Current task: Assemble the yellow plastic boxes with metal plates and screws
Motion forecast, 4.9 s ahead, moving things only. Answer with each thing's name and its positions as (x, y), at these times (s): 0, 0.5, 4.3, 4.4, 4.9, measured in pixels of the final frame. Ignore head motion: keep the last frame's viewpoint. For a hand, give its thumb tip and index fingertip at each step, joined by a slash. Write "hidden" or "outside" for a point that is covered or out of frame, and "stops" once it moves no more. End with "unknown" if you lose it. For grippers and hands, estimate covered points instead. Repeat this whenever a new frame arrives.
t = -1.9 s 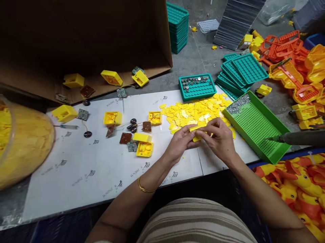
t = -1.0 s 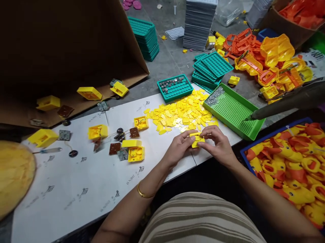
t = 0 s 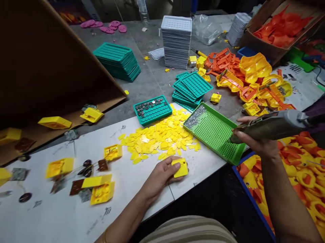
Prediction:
yellow plastic box with cover: (180, 168) (193, 162) hidden hidden hidden
grey electric screwdriver: (272, 127) (247, 90) hidden hidden hidden
yellow plastic box with wired parts: (96, 181) (96, 181) (37, 179) (40, 182) (39, 202)
yellow plastic box with wired parts: (102, 193) (102, 193) (90, 176) (78, 181) (95, 174)
brown and grey circuit plate: (85, 194) (85, 194) (80, 183) (83, 187) (83, 183)
left hand: (182, 164)/(183, 161) (197, 158)/(197, 157) (30, 190)/(16, 187) (34, 188)/(18, 187) (38, 197)/(48, 188)
right hand: (234, 133)/(236, 121) (222, 91)/(221, 94) unknown

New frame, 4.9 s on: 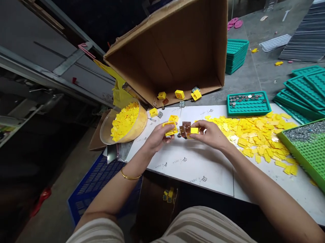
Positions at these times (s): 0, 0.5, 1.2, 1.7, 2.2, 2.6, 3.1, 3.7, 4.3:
yellow plastic box with wired parts: (171, 129) (176, 135) (175, 138) (183, 144) (180, 144) (179, 142) (182, 148) (185, 157) (185, 155)
yellow plastic box with wired parts: (193, 130) (195, 122) (196, 126) (191, 136) (191, 144) stops
brown and grey circuit plate: (183, 132) hidden hidden hidden (191, 138) (190, 141) (193, 143) (197, 157) (195, 156)
left hand: (177, 126)/(177, 124) (179, 130)/(180, 129) (178, 129)/(181, 132) (184, 134)/(186, 133) (187, 142)/(187, 140) (186, 140)/(186, 137) (191, 147)/(187, 143) (194, 155)/(199, 153) (193, 155)/(198, 150)
right hand: (190, 135)/(191, 129) (199, 128)/(195, 129) (201, 131)/(197, 125) (190, 148)/(193, 132) (196, 136)/(194, 135) (192, 146)/(191, 140) (197, 147)/(192, 144) (199, 142)/(194, 143) (198, 147)/(198, 150)

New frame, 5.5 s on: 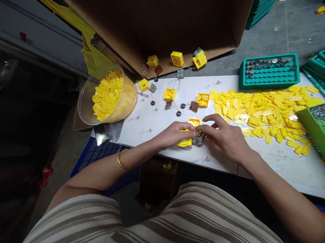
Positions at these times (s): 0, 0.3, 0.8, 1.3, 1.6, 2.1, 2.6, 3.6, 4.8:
yellow plastic box with wired parts: (185, 139) (186, 139) (183, 134) (182, 141) (157, 141) (156, 145) (213, 143) (227, 150) (244, 162)
brown and grey circuit plate: (198, 140) (197, 142) (190, 142) (181, 142) (175, 143) (176, 149) (233, 139) (247, 150) (250, 146)
small round black speaker: hidden hidden hidden hidden hidden (185, 157) (214, 159) (255, 162) (249, 165)
left hand: (199, 135)/(198, 137) (198, 137)/(198, 139) (191, 125)/(191, 124) (193, 134)/(195, 123) (169, 137)/(176, 123) (165, 140)/(175, 127) (220, 141)/(221, 133) (232, 144)/(233, 145) (244, 164)/(242, 152)
right hand: (208, 133)/(199, 128) (203, 137)/(201, 135) (208, 134)/(206, 135) (207, 128)/(197, 117) (206, 119)/(197, 109) (197, 134)/(187, 127) (247, 145)/(240, 138) (259, 167)/(254, 160) (253, 171)/(249, 164)

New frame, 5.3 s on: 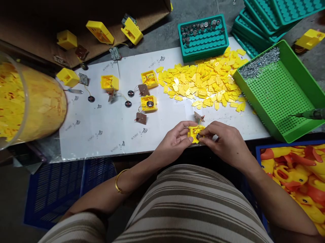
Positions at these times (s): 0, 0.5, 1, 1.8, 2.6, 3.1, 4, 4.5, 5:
yellow plastic box with wired parts: (196, 134) (191, 135) (195, 142) (196, 141) (192, 144) (193, 133) (196, 138) stops
brown and grey circuit plate: (199, 117) (196, 121) (199, 122) (197, 122) (202, 128) (196, 144) (195, 153) (196, 148) (197, 142)
small round black speaker: (199, 137) (195, 139) (198, 146) hidden hidden (196, 135) (198, 141) (197, 142) hidden
left hand: (198, 138)/(197, 127) (201, 144)/(193, 130) (202, 150)/(204, 137) (203, 147)/(202, 136) (200, 138)/(200, 142) (191, 130)/(198, 124) (197, 141)/(203, 131) (198, 144)/(202, 132) (199, 145)/(204, 129)
right hand: (200, 139)/(201, 138) (203, 143)/(197, 142) (202, 128)/(199, 118) (199, 122)/(196, 113) (199, 128)/(198, 119) (201, 146)/(192, 143) (205, 154)/(191, 149) (204, 152)/(196, 148) (206, 144)/(200, 142)

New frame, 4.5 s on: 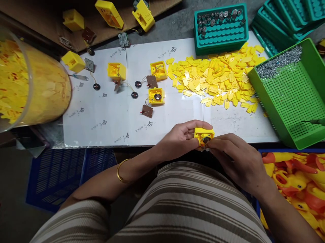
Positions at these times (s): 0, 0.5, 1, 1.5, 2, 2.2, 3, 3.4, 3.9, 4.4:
grey electric screwdriver: (319, 122) (319, 122) (319, 122) (319, 122) hidden hidden outside outside outside outside
yellow plastic box with wired parts: (204, 137) (206, 137) (206, 135) (219, 121) (241, 124) (240, 124) (241, 123) stops
brown and grey circuit plate: (205, 146) (206, 140) (206, 135) (219, 122) (241, 125) (241, 125) (242, 124) (242, 124) stops
left hand: (207, 143)/(212, 130) (209, 144)/(213, 127) (207, 136)/(212, 123) (222, 121)/(221, 112) (249, 125)/(243, 120) (248, 124)/(242, 120) (250, 122)/(242, 120) (251, 122)/(243, 120) (247, 120)/(241, 117) (247, 122)/(244, 116)
right hand: (213, 151)/(205, 147) (216, 143)/(210, 140) (213, 133)/(204, 132) outside outside outside outside outside outside unknown

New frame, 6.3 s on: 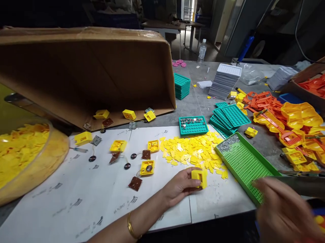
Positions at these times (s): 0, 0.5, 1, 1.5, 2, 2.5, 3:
yellow plastic box with wired parts: (199, 178) (193, 178) (192, 177) (178, 154) (176, 155) (178, 157) (178, 156)
left hand: (203, 185)/(202, 173) (199, 185)/(197, 173) (198, 183)/(197, 172) (178, 154)/(180, 149) (178, 154)/(179, 148) (181, 158)/(182, 151) (178, 155)/(179, 150)
right hand: (228, 153)/(228, 146) (185, 125)/(183, 124) (183, 130)/(182, 129) (182, 140)/(182, 139) (183, 154)/(180, 153) (185, 156)/(186, 154) (182, 124)/(180, 126)

